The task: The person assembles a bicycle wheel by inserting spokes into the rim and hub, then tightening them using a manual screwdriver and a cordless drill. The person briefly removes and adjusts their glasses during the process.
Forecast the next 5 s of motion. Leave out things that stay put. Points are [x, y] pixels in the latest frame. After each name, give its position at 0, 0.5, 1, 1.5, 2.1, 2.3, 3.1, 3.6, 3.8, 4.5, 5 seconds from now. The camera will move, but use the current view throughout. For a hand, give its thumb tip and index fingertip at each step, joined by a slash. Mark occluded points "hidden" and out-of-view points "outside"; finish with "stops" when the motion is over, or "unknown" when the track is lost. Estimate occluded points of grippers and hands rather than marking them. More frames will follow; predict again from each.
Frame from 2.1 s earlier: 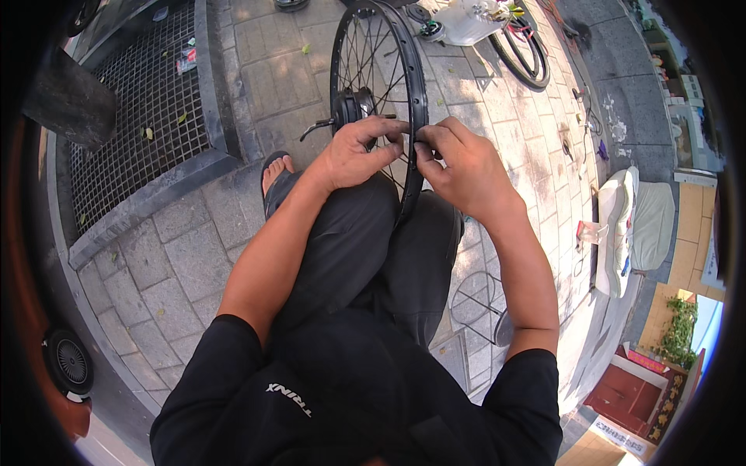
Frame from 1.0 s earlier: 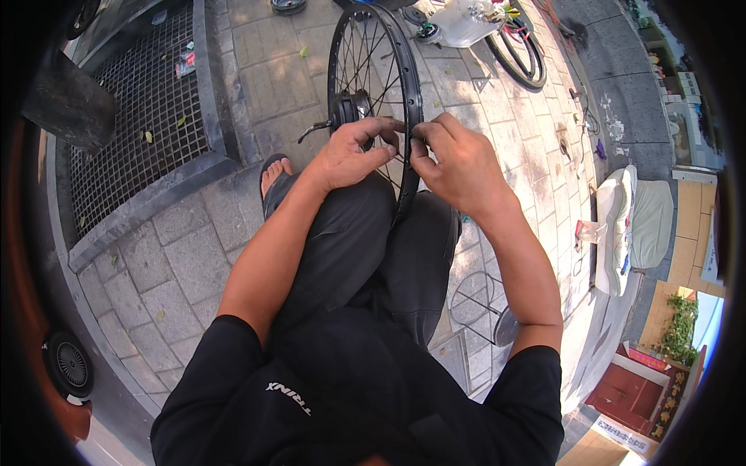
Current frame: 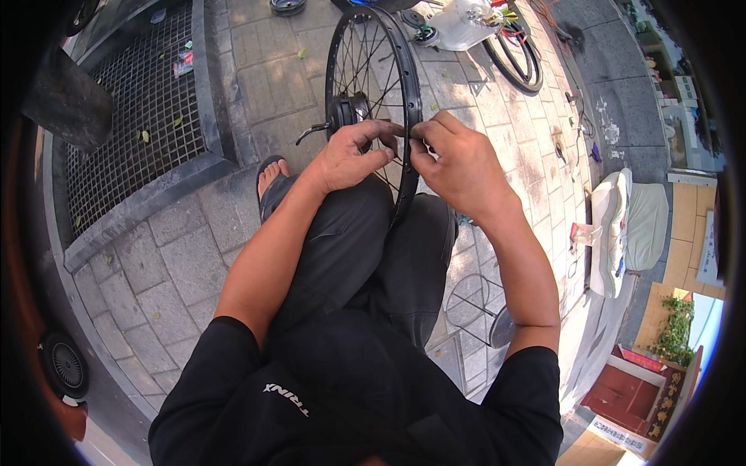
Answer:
black spoked bicycle wheel with hub motor: [373, 115] [373, 116] [373, 116] [374, 115] [367, 117] [366, 130] [385, 132] [383, 132] stops
left hand: [386, 154]/[398, 137] [385, 154]/[398, 137] [385, 154]/[398, 141] [392, 152]/[400, 130] [402, 135]/[406, 127] [407, 133]/[411, 129] [420, 133]/[419, 129] [418, 127]/[433, 110] [419, 125]/[431, 108] stops
right hand: [420, 145]/[421, 138] [420, 144]/[427, 144] [419, 144]/[426, 144] [424, 152]/[423, 134] [413, 156]/[425, 125] [426, 154]/[433, 122] [447, 137]/[456, 113] [444, 136]/[453, 111] stops

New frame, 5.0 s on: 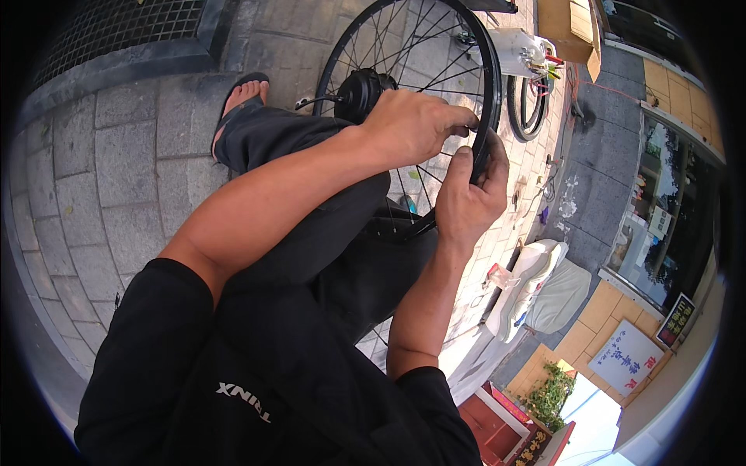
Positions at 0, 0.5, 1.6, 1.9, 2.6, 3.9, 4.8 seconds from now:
black spoked bicycle wheel with hub motor: [404, 110] [404, 108] [407, 139] [407, 138] [407, 112] stops
left hand: [445, 123]/[466, 121] [448, 122]/[466, 119] [426, 98]/[448, 103] [418, 83]/[431, 84] [410, 103]/[422, 109] [428, 119]/[441, 118] [429, 123]/[444, 120]
right hand: [468, 152]/[485, 132] [468, 151]/[486, 131] [418, 166]/[421, 157] [338, 187]/[339, 175] [313, 167]/[315, 149] [591, 185]/[602, 184] [580, 181]/[599, 175]

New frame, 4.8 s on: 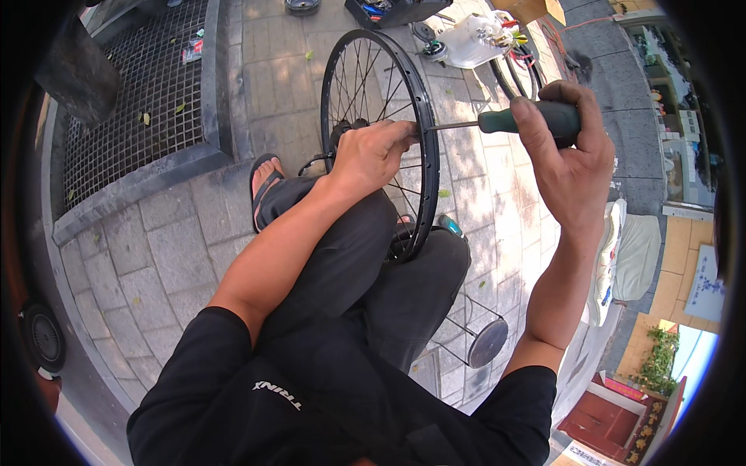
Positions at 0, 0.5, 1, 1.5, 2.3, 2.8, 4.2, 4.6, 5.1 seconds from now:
green-handled screwdriver: [504, 121] [499, 106] [501, 106] [505, 113] [511, 116] [512, 118] [504, 96] [506, 94] [494, 92]
left hand: [399, 139]/[411, 130] [406, 138]/[412, 128] [412, 139]/[417, 137] [414, 138]/[415, 136] [411, 138]/[418, 134] [413, 135]/[420, 127] [399, 127]/[414, 112] [400, 127]/[413, 112] [425, 121]/[429, 111]
right hand: [521, 110]/[547, 94] [520, 94]/[536, 72] [524, 80]/[537, 57] [537, 88]/[543, 57] [543, 91]/[548, 55] [542, 100]/[551, 59] [535, 60]/[534, 46] [536, 71]/[538, 53] [527, 64]/[533, 38]

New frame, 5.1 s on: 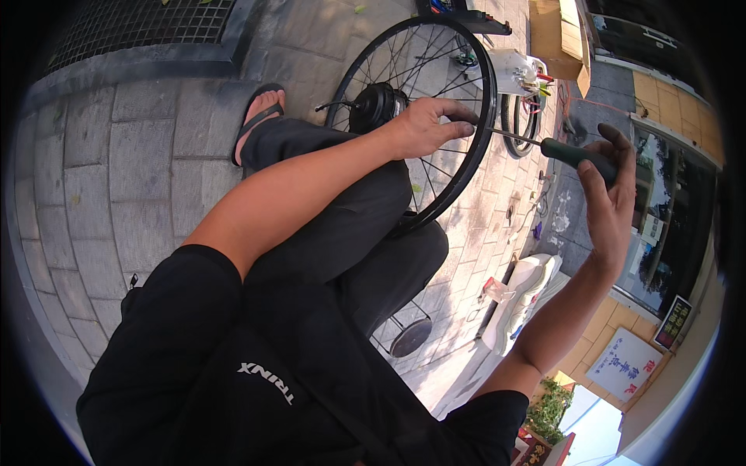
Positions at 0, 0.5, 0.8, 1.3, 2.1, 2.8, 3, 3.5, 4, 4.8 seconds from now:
black spoked bicycle wheel with hub motor: [408, 121] [415, 118] [416, 122] [406, 139] [403, 137] [436, 157] [425, 148] [452, 156] [398, 124] [380, 99]
green-handled screwdriver: [554, 149] [552, 149] [549, 151] [542, 172] [411, 250] hidden hidden hidden hidden hidden
teal cordless drill: hidden hidden hidden [426, 238] [426, 238] [426, 238] [426, 238] [425, 227] [489, 255] [480, 221]
left hand: [473, 132]/[476, 125] [461, 126]/[463, 121] [457, 123]/[458, 129] [449, 129]/[453, 125] [441, 114]/[442, 120] [453, 129]/[459, 127] [432, 121]/[435, 115] [504, 116]/[467, 125] [448, 53]/[435, 61] [449, 21]/[438, 28]
right hand: [592, 150]/[599, 132] [580, 145]/[591, 134] [576, 143]/[590, 122] [567, 169]/[569, 166] [420, 250]/[409, 252] [324, 234]/[325, 237] [341, 234]/[352, 243] [378, 225]/[383, 236] [450, 243]/[447, 239] [432, 185]/[430, 167]

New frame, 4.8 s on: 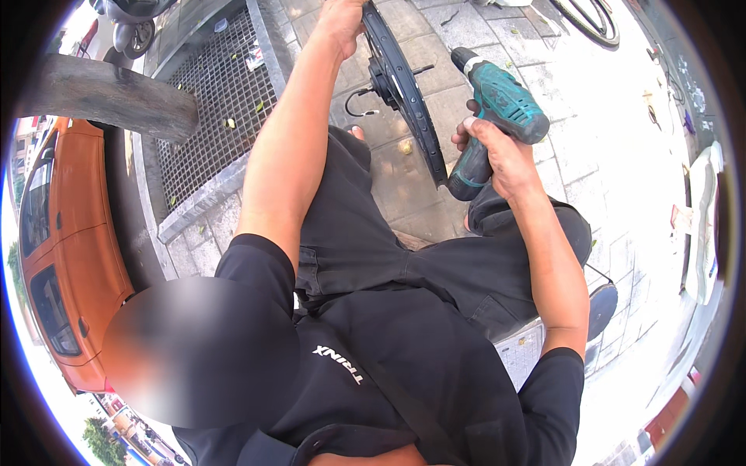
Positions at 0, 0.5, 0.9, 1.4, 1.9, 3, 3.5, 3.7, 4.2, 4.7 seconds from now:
black spoked bicycle wheel with hub motor: [400, 84] [390, 76] [416, 98] [410, 121] [400, 122] [403, 124] [426, 117] [432, 118] [438, 120] [431, 112]
teal cordless drill: [492, 116] [408, 101] [456, 115] [534, 109] [578, 87] [537, 100] [469, 105] [476, 109] [508, 113] [486, 99]
left hand: outside/[374, 1] outside outside/[405, 7] [394, 8]/[394, 16] [403, 10]/[398, 21] [403, 9]/[400, 18] [434, 2]/[430, 8] outside/[436, 9] [448, 118]/[456, 99] [453, 136]/[452, 127]
right hand: [472, 120]/[470, 105] [426, 140]/[433, 124] [469, 150]/[475, 115] [525, 127]/[535, 109] [578, 105]/[575, 90] [541, 115]/[529, 101] [469, 141]/[483, 110] [475, 143]/[490, 113] [494, 136]/[505, 96] [477, 127]/[484, 94]

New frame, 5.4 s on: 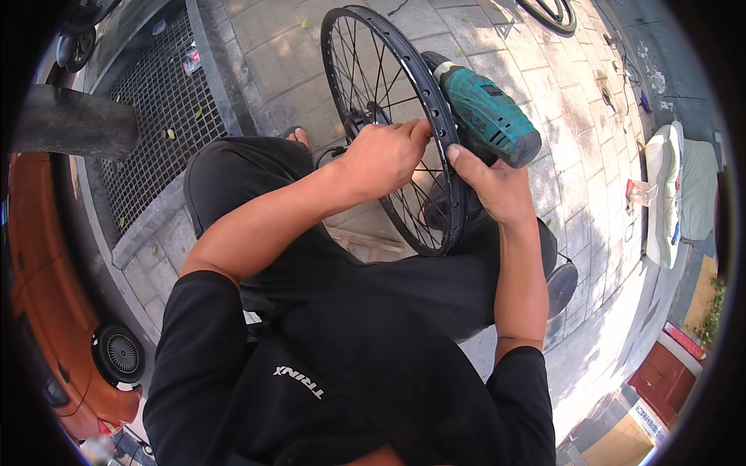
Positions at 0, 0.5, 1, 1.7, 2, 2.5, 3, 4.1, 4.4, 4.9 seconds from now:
black spoked bicycle wheel with hub motor: [394, 128] [390, 130] [426, 136] [426, 137] [425, 138] [439, 150] [441, 153] [339, 92] [324, 77] [384, 45]
teal cordless drill: [481, 119] [493, 125] [624, 194] [625, 192] [621, 189] [622, 210] [621, 223] [491, 181] [480, 160] [479, 159]
left hand: [409, 153]/[417, 134] [412, 148]/[421, 128] [461, 155]/[478, 144] [461, 154]/[480, 141] [483, 144]/[492, 140] [513, 161]/[515, 158] [507, 168]/[511, 167] [297, 10]/[298, 8] outside [348, 3]/outside
right hand: [450, 153]/[453, 119] [474, 149]/[480, 123] [612, 220]/[609, 197] [616, 221]/[610, 195] [613, 212]/[607, 191] [618, 226]/[608, 213] [613, 243]/[607, 221] [484, 197]/[493, 195] [477, 177]/[491, 165] [473, 188]/[482, 178]

